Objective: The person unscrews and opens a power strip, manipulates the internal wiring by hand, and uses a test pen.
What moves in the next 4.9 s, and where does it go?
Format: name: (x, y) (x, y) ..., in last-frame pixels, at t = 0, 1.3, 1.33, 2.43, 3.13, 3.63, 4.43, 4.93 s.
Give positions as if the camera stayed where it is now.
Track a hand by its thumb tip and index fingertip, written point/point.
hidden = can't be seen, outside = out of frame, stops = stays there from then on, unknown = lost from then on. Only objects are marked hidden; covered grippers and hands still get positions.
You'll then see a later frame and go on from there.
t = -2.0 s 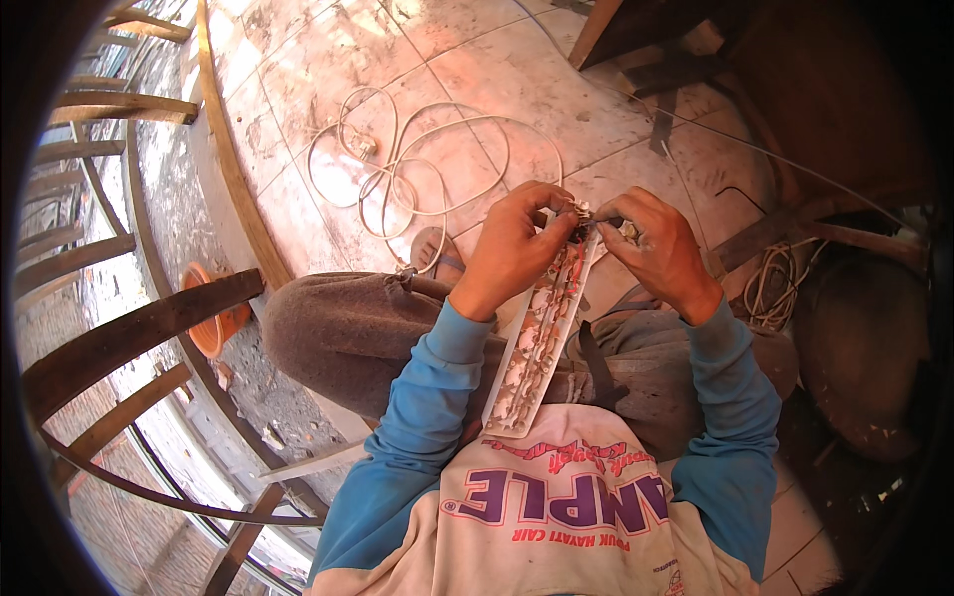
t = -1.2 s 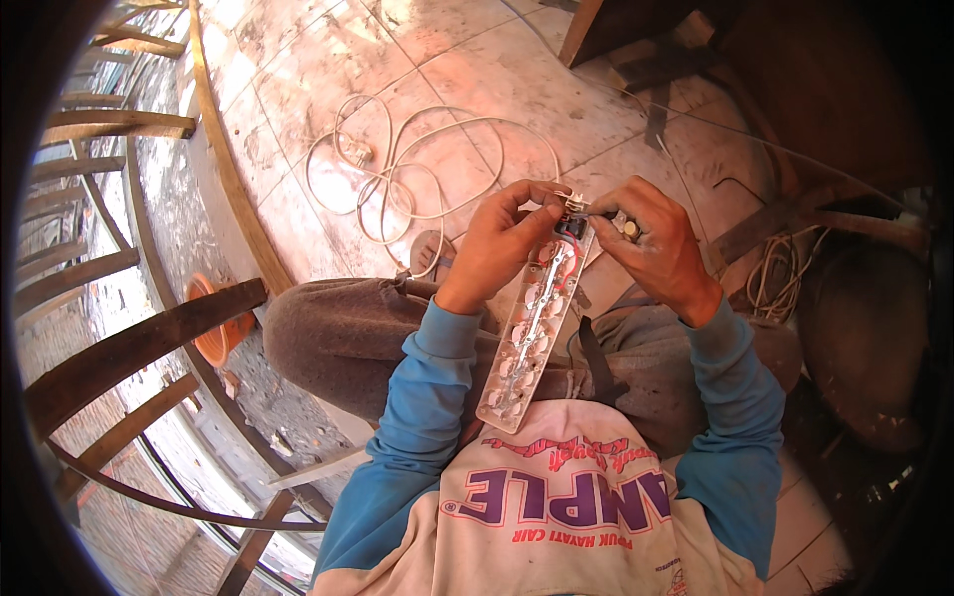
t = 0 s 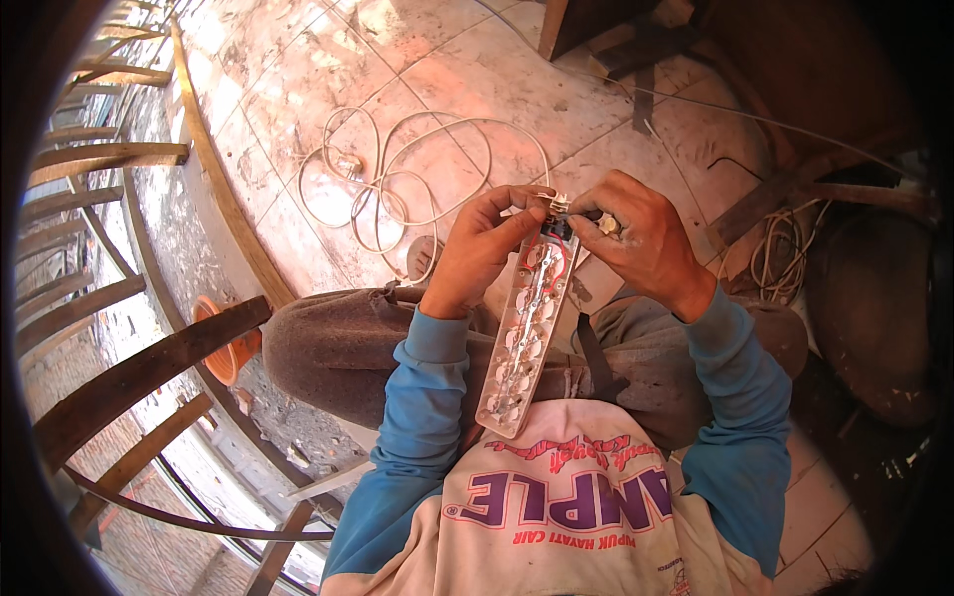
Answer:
opened white power strip: (529, 320) (526, 320) (526, 320) (528, 321) (534, 326) (541, 317) (547, 315) (547, 312)
test pen screwdriver with yellow cap: (608, 225) (605, 224) (605, 224) (609, 225) (618, 219) (659, 211) stops
left hand: (541, 212)/(550, 202) (541, 209)/(546, 210) (541, 208)/(547, 209) (544, 211)/(554, 207) (583, 308)/(563, 214) (584, 314)/(574, 213) (560, 245)/(588, 241) (561, 250)/(588, 235)
right hand: (583, 227)/(587, 211) (580, 221)/(584, 210) (579, 221)/(584, 210) (587, 224)/(592, 214) (597, 221)/(601, 212) (628, 223)/(632, 214) (629, 225)/(635, 217) (635, 227)/(639, 218)

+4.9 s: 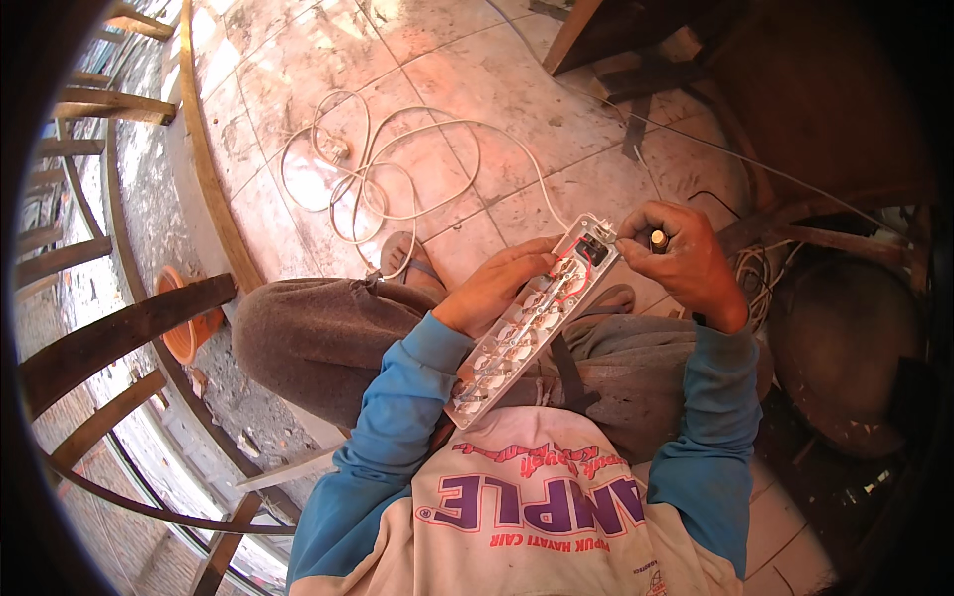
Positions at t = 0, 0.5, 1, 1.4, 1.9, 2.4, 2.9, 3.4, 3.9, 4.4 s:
opened white power strip: (531, 320) (528, 313) (527, 309) (531, 306) stops
test pen screwdriver with yellow cap: (657, 238) (643, 238) (635, 233) (647, 229) (646, 228) (646, 223) (638, 228) stops
left hand: (551, 261)/(576, 249) (549, 256)/(567, 235) (548, 252)/(564, 225) (547, 249)/(564, 222) (547, 245)/(562, 223) (544, 240)/(555, 213) (541, 239)/(549, 197) stops
right hand: (627, 248)/(631, 240) (616, 246)/(622, 239) (608, 237)/(615, 229) (622, 232)/(627, 226) (619, 230)/(624, 223) (615, 221)/(620, 217) (605, 233)/(610, 223) (604, 229)/(609, 219) (604, 228)/(606, 213) (608, 219)/(616, 217)

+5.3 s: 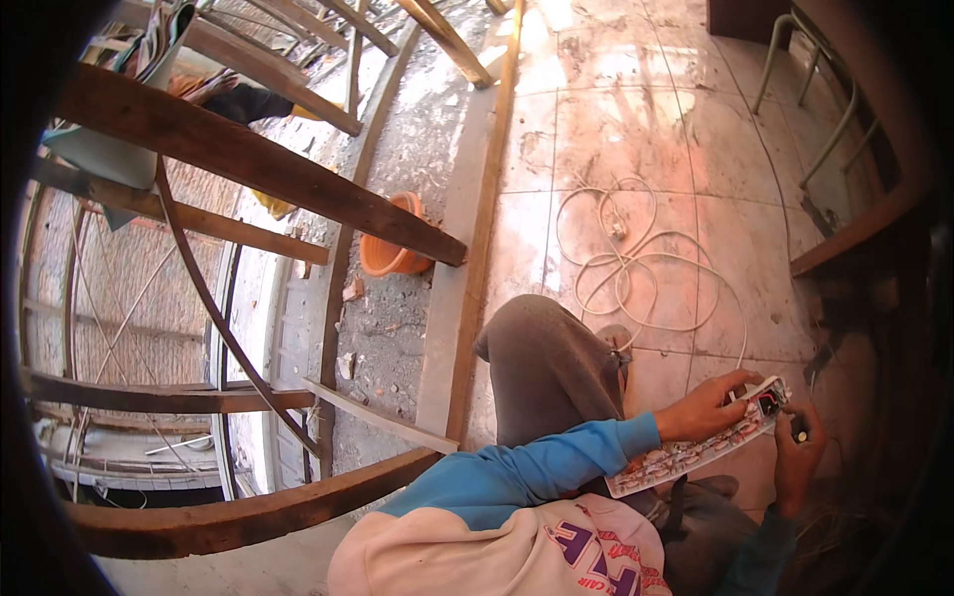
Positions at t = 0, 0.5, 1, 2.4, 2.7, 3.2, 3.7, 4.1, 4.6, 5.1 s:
opened white power strip: (698, 444) (699, 439) (703, 442) (717, 453) (718, 452) (719, 452) (720, 453) (706, 445) (714, 447) (715, 442)
test pen screwdriver with yellow cap: (801, 432) (814, 431) (810, 436) (797, 434) (796, 434) (796, 436) (798, 435) (809, 423) (776, 445) (795, 430)
left hand: (741, 406)/(759, 379) (737, 383)/(749, 361) (735, 405)/(755, 380) (747, 424)/(747, 427) (749, 422)/(747, 431) (749, 425)/(749, 428) (748, 428)/(749, 432) (736, 395)/(747, 398) (733, 386)/(745, 389) (733, 382)/(740, 395)
right hand: (782, 420)/(786, 416) (802, 415)/(802, 411) (794, 421)/(792, 405) (791, 407)/(789, 405) (798, 403)/(796, 400) (813, 391)/(809, 391) (824, 388)/(821, 387) (806, 390)/(799, 388) (759, 417)/(773, 403) (779, 408)/(784, 398)

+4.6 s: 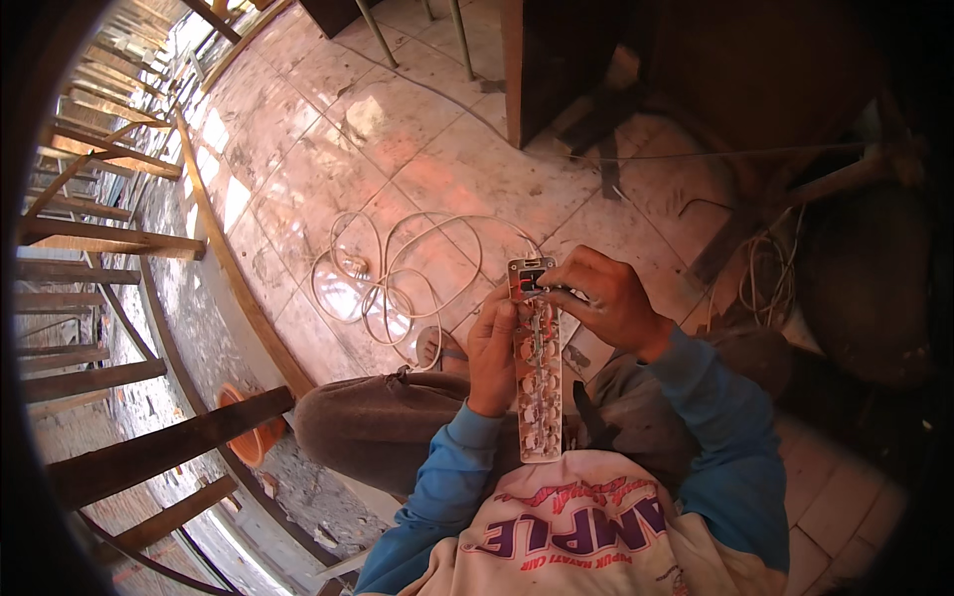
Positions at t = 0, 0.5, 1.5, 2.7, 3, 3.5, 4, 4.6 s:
test pen screwdriver with yellow cap: (593, 302) (594, 276) (560, 308) (578, 300) (582, 298) (575, 295) (568, 291) (581, 275)
left hand: (501, 305)/(522, 292) (497, 304)/(518, 303) (518, 311)/(512, 298) (519, 319)/(541, 316) (540, 320)/(541, 325) (537, 317)/(539, 321) (510, 314)/(520, 311) (514, 314)/(525, 315)
right hand: (550, 302)/(547, 281) (556, 278)/(551, 268) (534, 310)/(536, 298) (546, 319)/(542, 305) (546, 294)/(546, 288) (546, 277)/(540, 280) (529, 308)/(533, 285) (557, 289)/(561, 277)

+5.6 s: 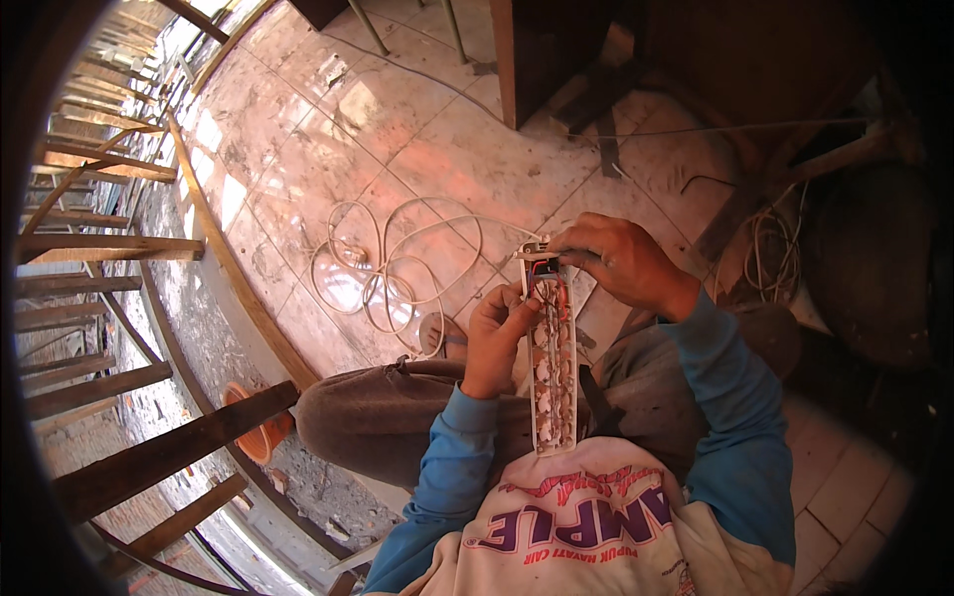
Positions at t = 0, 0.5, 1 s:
left hand: (536, 303)/(521, 317) (527, 297)/(511, 312) (507, 286)/(500, 298)
right hand: (570, 262)/(561, 248) (557, 275)/(565, 260) (593, 265)/(601, 267)

